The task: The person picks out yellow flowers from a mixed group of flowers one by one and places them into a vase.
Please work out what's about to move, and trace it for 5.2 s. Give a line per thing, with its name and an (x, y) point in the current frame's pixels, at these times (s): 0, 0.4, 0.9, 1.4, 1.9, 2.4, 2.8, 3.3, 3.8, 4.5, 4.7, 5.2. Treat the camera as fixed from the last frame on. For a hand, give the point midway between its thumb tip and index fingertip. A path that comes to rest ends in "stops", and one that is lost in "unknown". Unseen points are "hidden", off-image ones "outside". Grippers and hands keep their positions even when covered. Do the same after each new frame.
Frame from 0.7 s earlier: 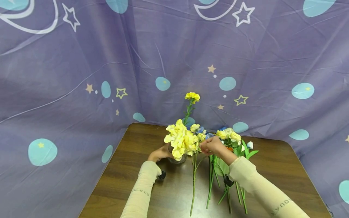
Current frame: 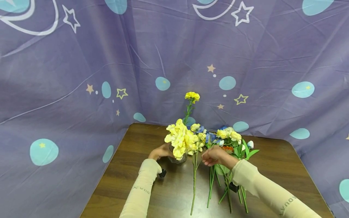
right hand: (198, 158) (197, 164) (195, 168) (191, 172) (190, 173) (190, 174) (189, 174) (190, 174) (190, 175) (190, 175) (190, 174) (190, 170)

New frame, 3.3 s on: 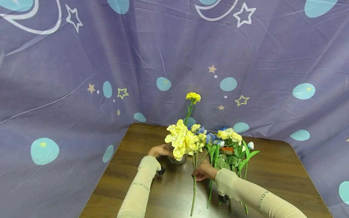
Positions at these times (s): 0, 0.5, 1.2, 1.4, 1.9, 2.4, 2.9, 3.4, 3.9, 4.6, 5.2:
yellow multi-bloom rose stem: (196, 159) (196, 158) (197, 159) (197, 158) (197, 154) (199, 150) (203, 143) (207, 135) (212, 127) (216, 120) (218, 113)
right hand: (190, 175) (190, 175) (190, 175) (190, 174) (190, 171) (191, 166) (194, 160) (197, 153) (200, 147) (204, 140) (208, 137)

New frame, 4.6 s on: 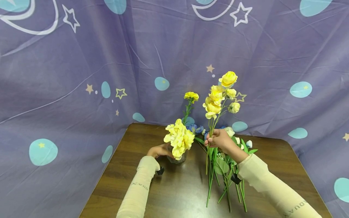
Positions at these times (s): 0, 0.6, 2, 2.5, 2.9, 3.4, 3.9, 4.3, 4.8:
yellow multi-bloom rose stem: (214, 119) (216, 112) (230, 84) (226, 89) (222, 91) (217, 94) (214, 94) (212, 96) (203, 100)
right hand: (203, 139) (206, 136) (210, 112) (203, 114) (198, 113) (194, 115) (192, 115) (190, 117) (187, 119)

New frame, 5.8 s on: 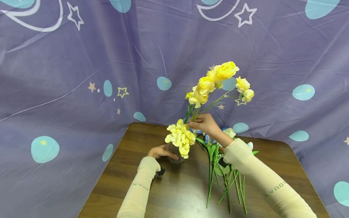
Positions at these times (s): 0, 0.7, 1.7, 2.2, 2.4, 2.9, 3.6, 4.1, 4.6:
yellow multi-bloom rose stem: (198, 105) (200, 104) (197, 101) (191, 106) (190, 108) (187, 114) (187, 116) (185, 115) (183, 114)
right hand: (190, 126) (184, 121) (186, 118) (183, 122) (181, 124) (182, 131) (183, 131) (182, 130) (179, 130)

